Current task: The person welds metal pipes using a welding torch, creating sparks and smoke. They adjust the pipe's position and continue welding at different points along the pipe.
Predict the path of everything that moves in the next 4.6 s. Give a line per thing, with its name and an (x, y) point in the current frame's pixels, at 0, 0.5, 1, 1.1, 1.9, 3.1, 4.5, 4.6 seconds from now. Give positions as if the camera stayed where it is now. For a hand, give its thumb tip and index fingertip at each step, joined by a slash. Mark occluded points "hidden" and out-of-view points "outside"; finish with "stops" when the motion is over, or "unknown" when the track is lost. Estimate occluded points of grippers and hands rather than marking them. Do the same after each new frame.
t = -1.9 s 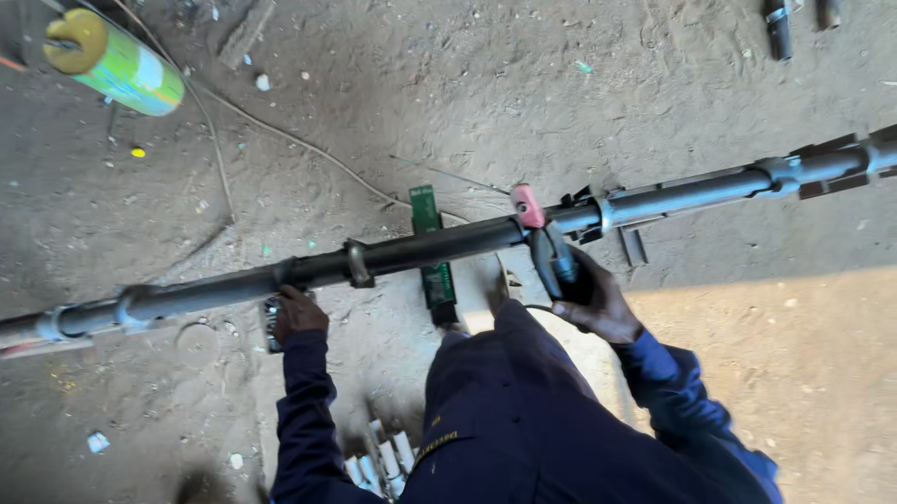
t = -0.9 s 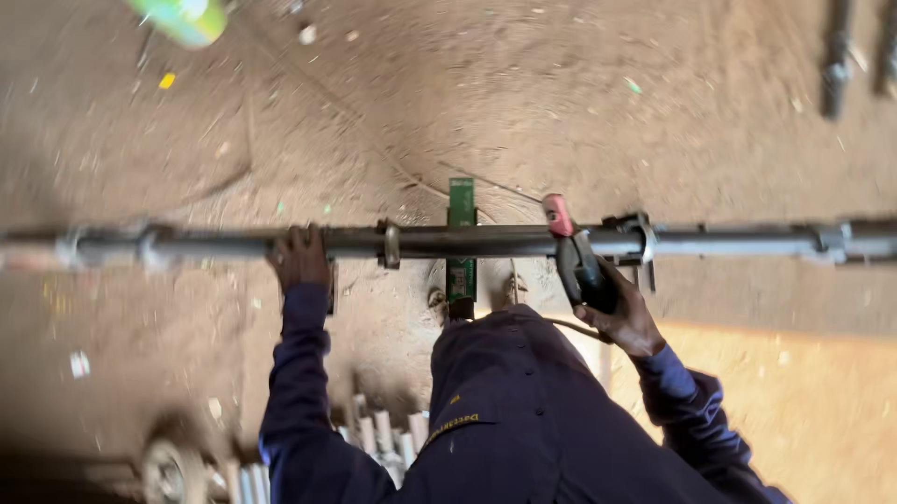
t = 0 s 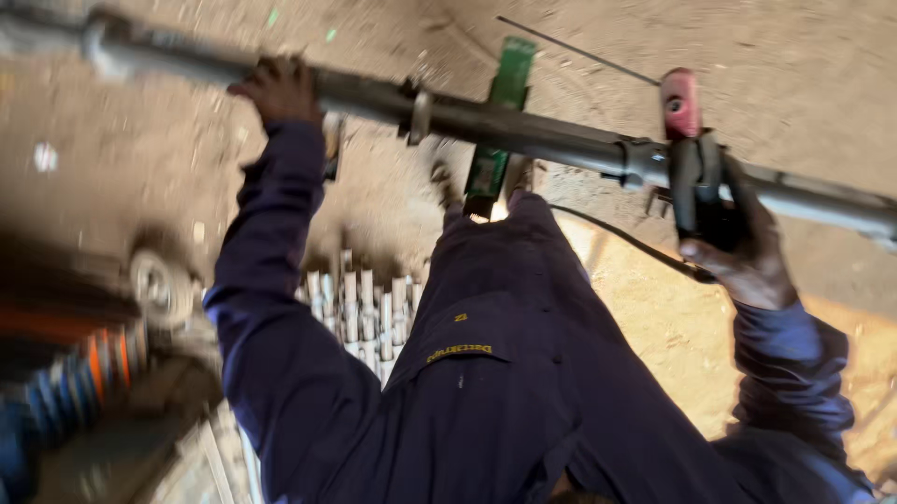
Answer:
red and black welding electrode holder: (697, 175) (667, 134) (641, 118) (641, 117) (638, 113) (668, 177) (468, 283) (466, 282)
long steel scaffolding pipe: (460, 120) (446, 124) (440, 127) (439, 127) (441, 126) (452, 118) (457, 110) (457, 109)
left hand: (318, 98)/(296, 55) (293, 109)/(272, 62) (285, 108)/(273, 59) (283, 110)/(274, 60) (281, 107)/(270, 67) (297, 95)/(283, 48) (334, 66)/(315, 26) (336, 71)/(317, 28)
right hand: (681, 245)/(715, 164) (681, 183)/(662, 114) (659, 155)/(637, 100) (660, 153)/(634, 101) (656, 148)/(632, 95) (648, 237)/(684, 166) (424, 317)/(493, 291) (422, 316)/(490, 289)

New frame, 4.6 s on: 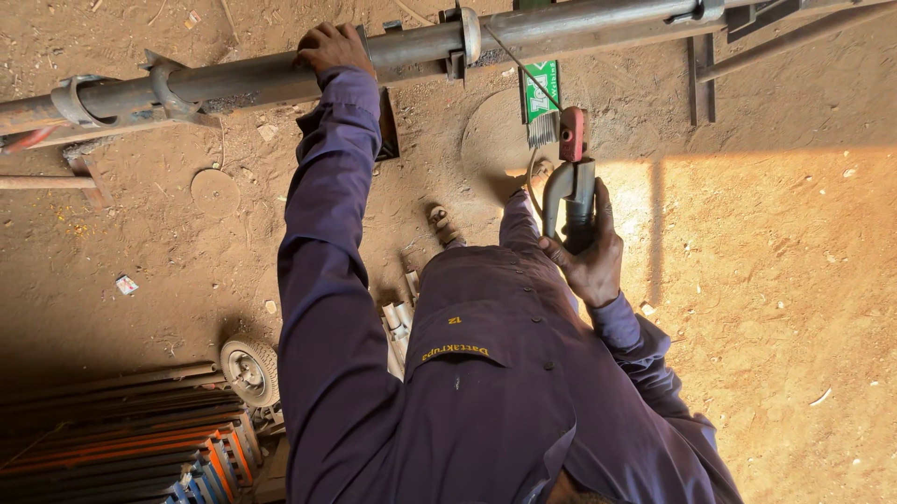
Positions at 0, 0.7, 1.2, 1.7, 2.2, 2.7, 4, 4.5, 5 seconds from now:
red and black welding electrode holder: (573, 183) (558, 188) (557, 181) (560, 181) (559, 188) (632, 197) (567, 161) (523, 196) (542, 182)
long steel scaffolding pipe: (491, 36) (418, 39) stops
left hand: (362, 61)/(333, 25) (348, 33)/(333, 13) (348, 29)/(328, 3) (346, 30)/(328, 2) (352, 35)/(326, 5) (364, 48)/(338, 6) (372, 167)/(378, 142) (394, 153)/(404, 137) (393, 151)/(403, 133)
right hand: (539, 241)/(602, 181) (528, 236)/(588, 177) (526, 231)/(585, 172) (528, 234)/(587, 174) (529, 236)/(585, 175) (591, 240)/(650, 195) (522, 209)/(591, 173) (476, 229)/(548, 200) (499, 216)/(567, 180)

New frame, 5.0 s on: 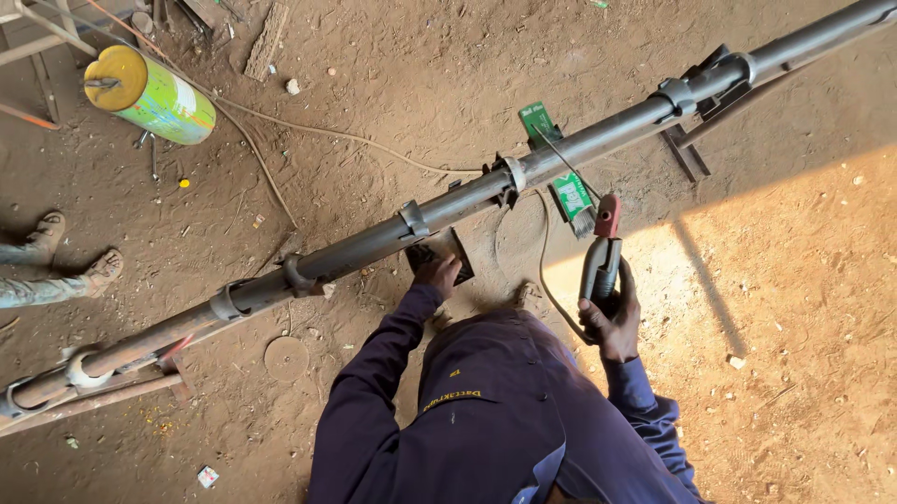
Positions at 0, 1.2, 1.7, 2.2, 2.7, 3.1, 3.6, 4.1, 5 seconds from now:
red and black welding electrode holder: (603, 263) (619, 267) (603, 268) (605, 275) (603, 277) (600, 276) (604, 248) (595, 220) (590, 218)
left hand: (453, 275)/(457, 259) (444, 194)/(445, 175) (446, 194)/(436, 152) (449, 194)/(435, 160) (452, 192)/(440, 160) (439, 192)/(428, 165) (360, 263)/(345, 238) (355, 259)/(338, 243) (337, 239)/(333, 236)
right hand: (578, 300)/(621, 257) (597, 304)/(634, 263) (581, 306)/(622, 264) (582, 317)/(619, 275) (578, 317)/(620, 274) (574, 325)/(621, 271) (605, 310)/(627, 237) (610, 278)/(615, 204) (603, 272)/(606, 200)

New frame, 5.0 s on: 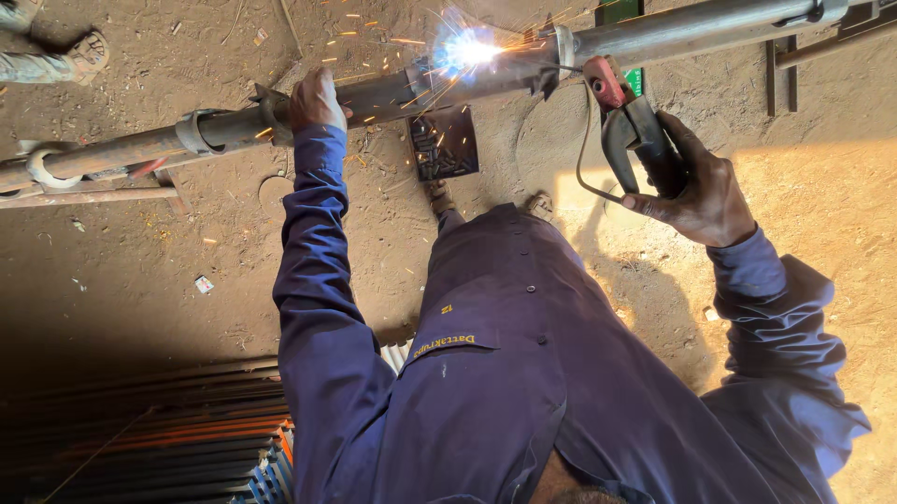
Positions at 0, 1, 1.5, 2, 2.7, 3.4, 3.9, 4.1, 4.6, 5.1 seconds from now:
red and black welding electrode holder: (635, 132) (632, 133) (622, 129) (621, 128) (615, 119) stops
left hand: (334, 81)/(329, 75) (346, 102)/(329, 86) (347, 99)/(329, 84) (335, 78)/(327, 73) (390, 60)/(363, 14) (474, 74)/(521, 49) (482, 78)/(524, 52) (484, 77)/(525, 54) (493, 76)/(537, 60) (501, 72)/(549, 66)
right hand: (624, 203)/(665, 113) (618, 206)/(666, 117) (612, 206)/(656, 115) (610, 203)/(650, 113) (599, 191)/(645, 97) (594, 185)/(638, 95) stops

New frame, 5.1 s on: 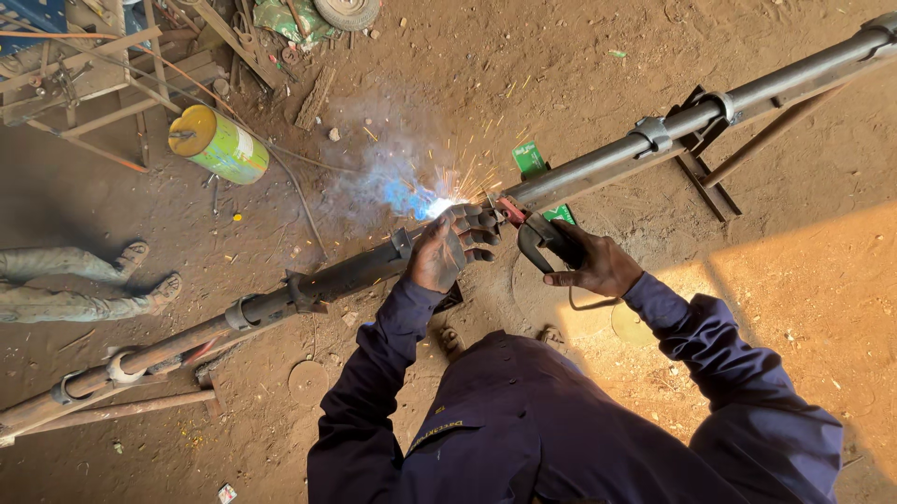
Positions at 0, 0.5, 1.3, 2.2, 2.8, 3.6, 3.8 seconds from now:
red and black welding electrode holder: (541, 235) (539, 232) (575, 265) (542, 308) (504, 338) (502, 352) (496, 360)
steel sliding collar: (402, 245) (402, 245) (402, 245) (413, 244) (443, 233) (432, 241) (432, 241)
left hand: (441, 218)/(476, 211) (442, 217)/(476, 208) (395, 283)/(373, 246) (431, 270)/(412, 225) (461, 258)/(446, 214) (362, 332)/(349, 318) (304, 362)/(287, 352)
right hand: (548, 285)/(558, 219) (546, 281)/(556, 215) (559, 302)/(597, 258) (515, 350)/(563, 307) (474, 373)/(526, 329) (488, 394)/(521, 339) (487, 410)/(517, 349)

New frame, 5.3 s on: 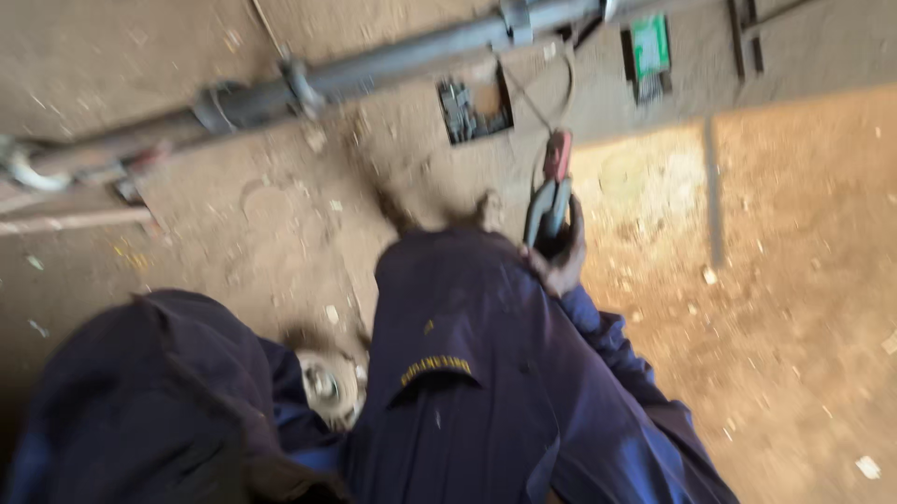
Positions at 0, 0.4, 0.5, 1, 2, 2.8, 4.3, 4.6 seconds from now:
red and black welding electrode holder: (549, 199) (547, 198) (549, 198) (545, 194) (502, 234) (474, 214) (433, 229) (439, 224)
long steel scaffolding pipe: (469, 38) (469, 38) (469, 38) (469, 38) (469, 38) (434, 53) (400, 65) (408, 60)
right hand: (520, 248)/(573, 194) (518, 249)/(573, 194) (517, 247)/(573, 191) (512, 242)/(568, 188) (478, 287)/(524, 226) (456, 259)/(498, 206) (413, 275)/(456, 220) (422, 270)/(463, 216)

